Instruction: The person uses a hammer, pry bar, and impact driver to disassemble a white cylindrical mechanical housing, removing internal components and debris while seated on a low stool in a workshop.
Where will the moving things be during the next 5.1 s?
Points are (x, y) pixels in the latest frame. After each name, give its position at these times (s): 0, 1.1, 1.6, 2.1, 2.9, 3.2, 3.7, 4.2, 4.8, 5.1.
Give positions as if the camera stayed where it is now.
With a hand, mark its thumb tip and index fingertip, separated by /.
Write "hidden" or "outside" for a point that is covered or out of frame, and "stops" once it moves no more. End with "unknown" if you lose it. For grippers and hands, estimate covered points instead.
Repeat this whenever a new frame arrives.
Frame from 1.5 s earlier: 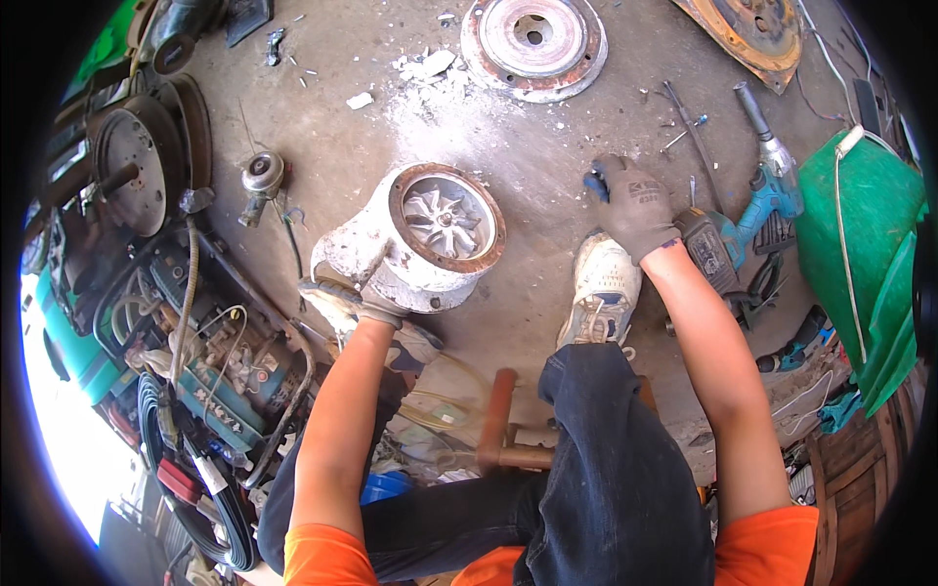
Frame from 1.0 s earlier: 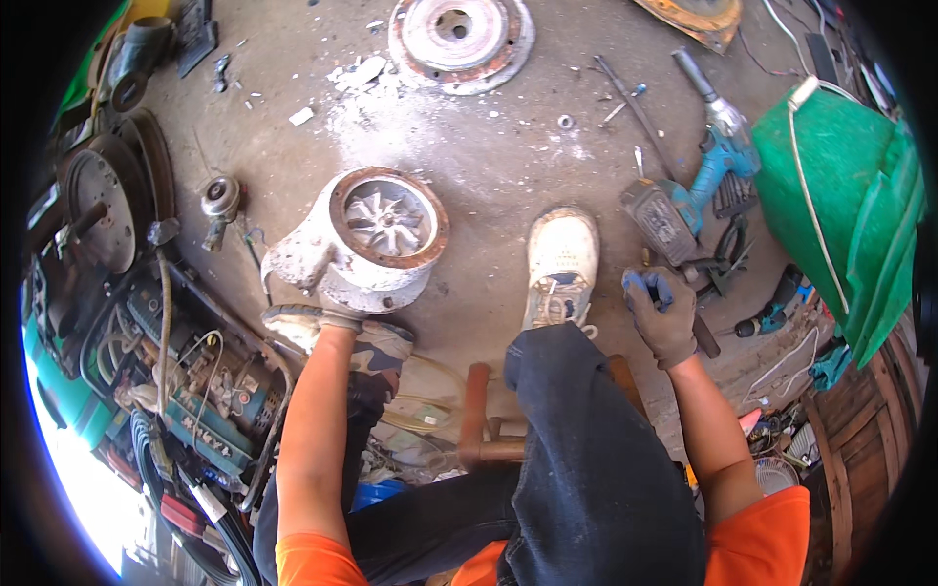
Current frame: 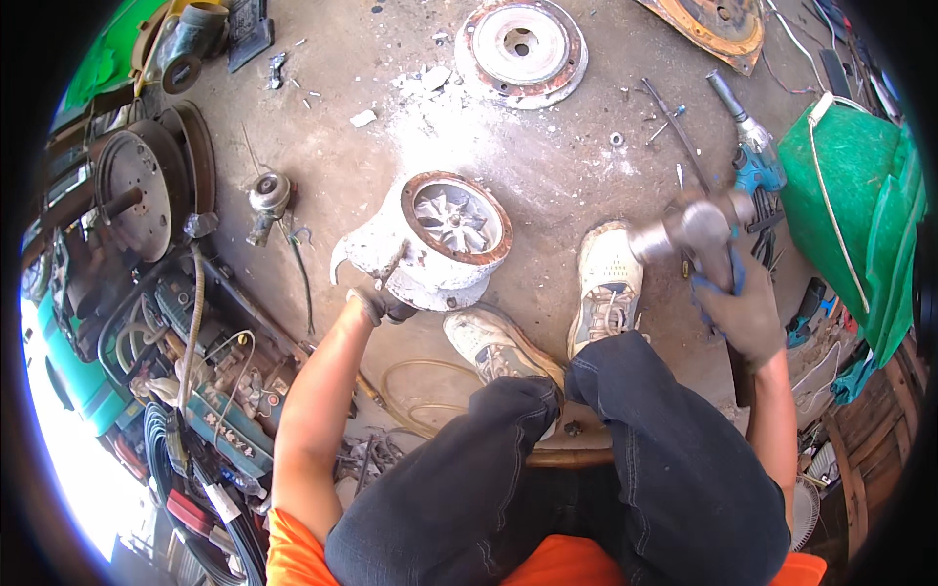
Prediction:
white cylindrical pump housing: (435, 242) (446, 279) (445, 286) (441, 288) (434, 297) hidden hidden hidden hidden hidden
ball-peen hammer: (708, 249) (618, 139) (576, 183) (543, 219) (526, 232) (549, 199) (553, 178) (547, 179) (583, 136) (528, 181)
left hand: (421, 269)/(419, 237) (408, 313)/(409, 299) (413, 311)/(414, 295) (411, 324)/(410, 310) (389, 323)/(398, 304) unknown
right hand: (695, 284)/(700, 258) (608, 196)/(615, 141) (616, 231)/(617, 191) (594, 249)/(593, 201) (580, 245)/(585, 194) (585, 241)/(589, 190) (592, 219)/(594, 169) (585, 224)/(585, 173) (593, 211)/(591, 163) (584, 219)/(581, 173)

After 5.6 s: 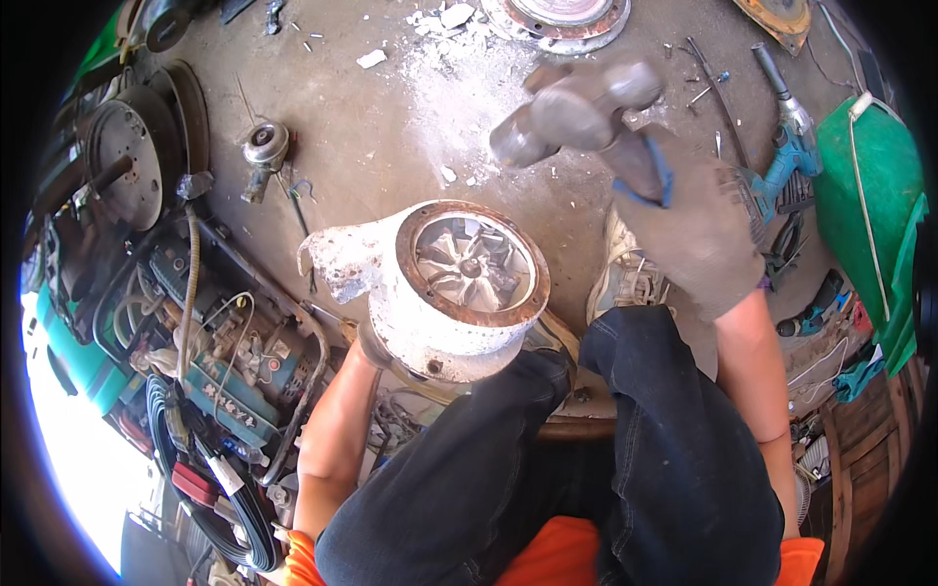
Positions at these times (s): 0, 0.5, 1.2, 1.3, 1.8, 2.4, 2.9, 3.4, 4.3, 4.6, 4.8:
white cylindrical pump housing: hidden hidden (444, 191) (440, 194) (390, 173) (458, 246) (459, 245) (460, 241) (462, 251) (455, 256) (465, 257)
ball-peen hammer: (604, 132) (634, 106) (641, 140) (649, 148) (645, 153) (638, 124) (560, 176) (561, 178) (555, 184) (672, 88) (556, 171)
right hand: (631, 181)/(634, 144) (631, 171)/(642, 128) (635, 188)/(646, 176) (637, 195)/(649, 182) (635, 206)/(647, 177) (624, 198)/(632, 142) (611, 208)/(614, 163) (618, 213)/(614, 163) (605, 216)/(606, 169) (630, 164)/(638, 107) (605, 213)/(606, 171)

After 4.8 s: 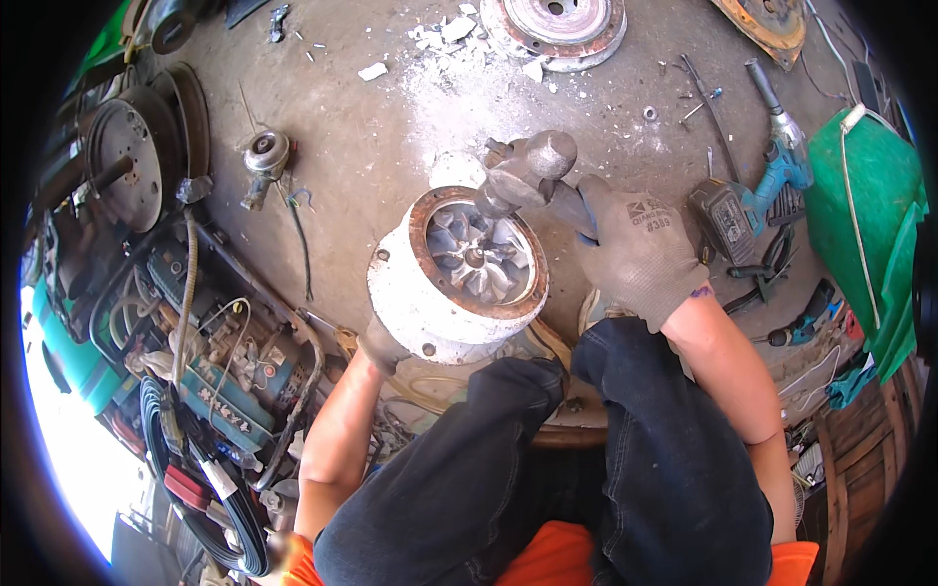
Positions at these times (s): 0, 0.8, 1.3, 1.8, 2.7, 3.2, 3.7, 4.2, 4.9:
white cylindrical pump housing: (459, 270) (456, 284) (429, 261) (391, 184) (461, 250) (462, 241) (455, 242) (443, 241) (450, 247)
ball-peen hammer: (545, 188) (689, 96) (630, 153) (640, 194) (655, 165) (667, 176) stops
left hand: (421, 303)/(428, 275) (419, 282)/(426, 253) (406, 287)/(422, 263) (349, 216)/(409, 200) (453, 283)/(444, 233) (435, 274)/(424, 233) (437, 276)/(432, 236) (435, 270)/(426, 227) (448, 272)/(442, 217)
right hand: (591, 228)/(593, 187) (625, 177)/(634, 140) (616, 209)/(624, 194) (637, 233)/(647, 221) (652, 201)/(679, 180) (557, 254)/(558, 222) (520, 263)/(514, 245) (517, 263)/(511, 243) (510, 273)/(513, 257)

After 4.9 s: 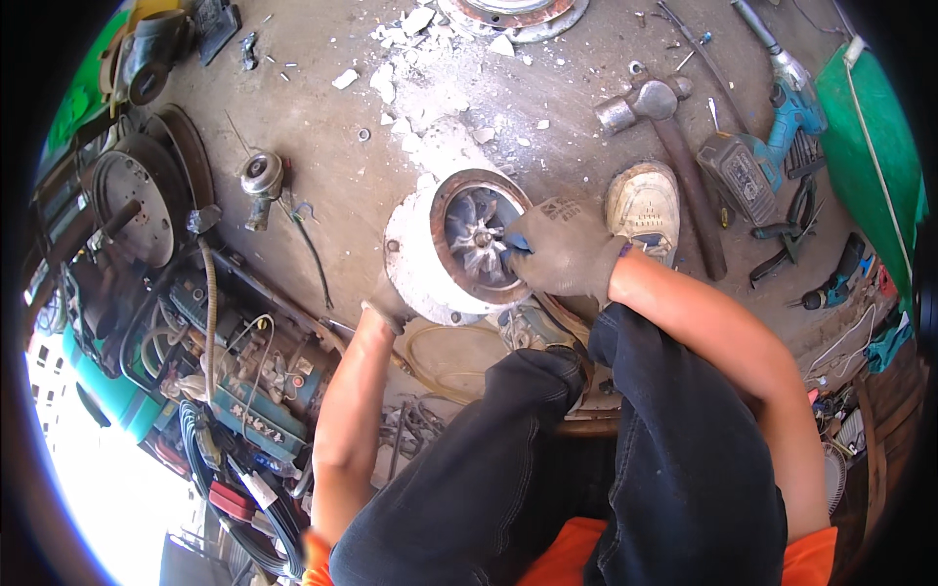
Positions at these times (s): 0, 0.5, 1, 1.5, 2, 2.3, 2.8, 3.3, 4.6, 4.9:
white cylindrical pump housing: (454, 239) (438, 285) (446, 289) (448, 285) (444, 280) (445, 273) (443, 260) (436, 267) (448, 272) (452, 276)
ball-peen hammer: (671, 138) (671, 138) (671, 138) (671, 138) (671, 138) (671, 138) (666, 120) (658, 126) (670, 88) (535, 201)
left hand: (455, 264)/(442, 209) (441, 300)/(433, 252) (456, 306)/(447, 258) (455, 312)/(448, 265) (458, 312)/(450, 267) (456, 311)/(445, 267) (448, 324)/(438, 281) (439, 331)/(420, 282) (430, 317)/(418, 272) unknown
right hand: (514, 259)/(518, 242) (501, 322)/(468, 289) (513, 328)/(505, 301) (513, 312)/(512, 287) (510, 310)/(511, 278) (502, 282)/(497, 245) (648, 150)/(683, 119) (655, 146)/(682, 121) (627, 130)/(627, 97) (551, 231)/(546, 192)

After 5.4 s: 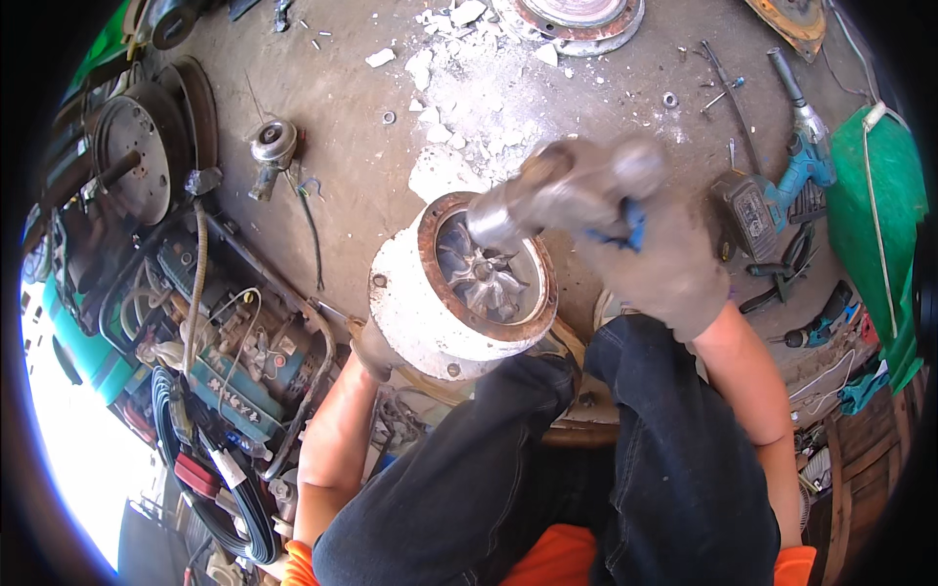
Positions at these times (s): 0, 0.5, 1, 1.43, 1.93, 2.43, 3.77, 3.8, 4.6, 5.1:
white cylindrical pump housing: (460, 281) (447, 257) (414, 176) (429, 179) hidden hidden hidden hidden hidden (444, 182)
ball-peen hammer: (583, 202) (602, 209) (735, 335) (708, 313) stops
long steel pry bar: (734, 103) (734, 103) (734, 103) (734, 103) (830, 136) (743, 54) (646, 17) (651, 17) (682, 32) (788, 124)
left hand: (429, 322)/(423, 279) (416, 297)/(411, 264) (431, 235)/(414, 196) (445, 232)/(426, 193) unknown
right hand: (591, 224)/(593, 188) (605, 243)/(607, 220) (718, 328)/(719, 326) (765, 144)/(776, 137) (833, 121)/(828, 100) unknown

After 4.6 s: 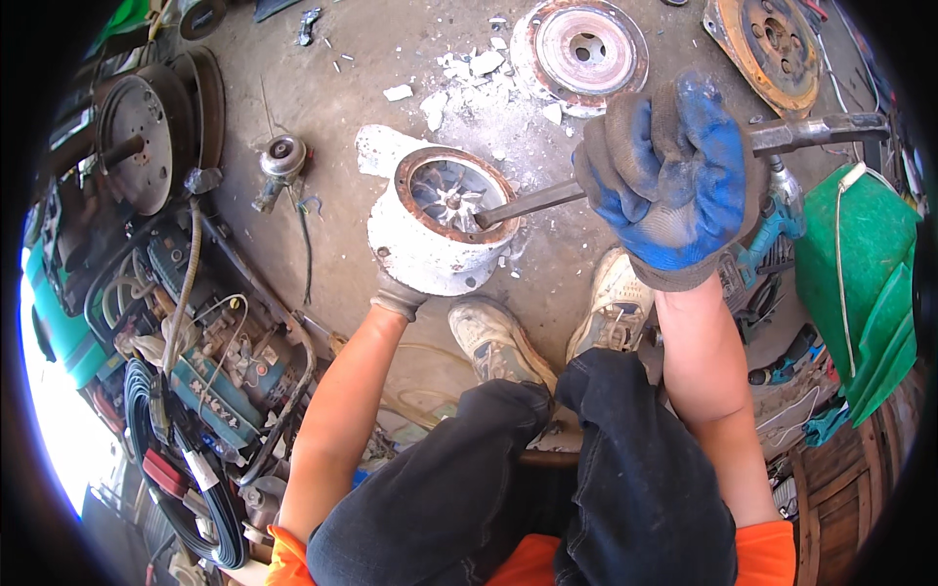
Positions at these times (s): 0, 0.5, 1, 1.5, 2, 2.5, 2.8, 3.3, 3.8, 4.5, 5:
long steel pry bar: (682, 161) (758, 205) (746, 206) (728, 166) (697, 175) stops
right hand: (713, 106)/(676, 159) (880, 165)/(850, 204) (789, 162)/(773, 159) (656, 177)/(667, 162) (496, 196)/(474, 170) (488, 190)/(477, 171) (477, 188)/(475, 163) (468, 178)/(477, 166) (469, 184)/(479, 162) (453, 190)/(478, 178) (457, 183)/(474, 171)

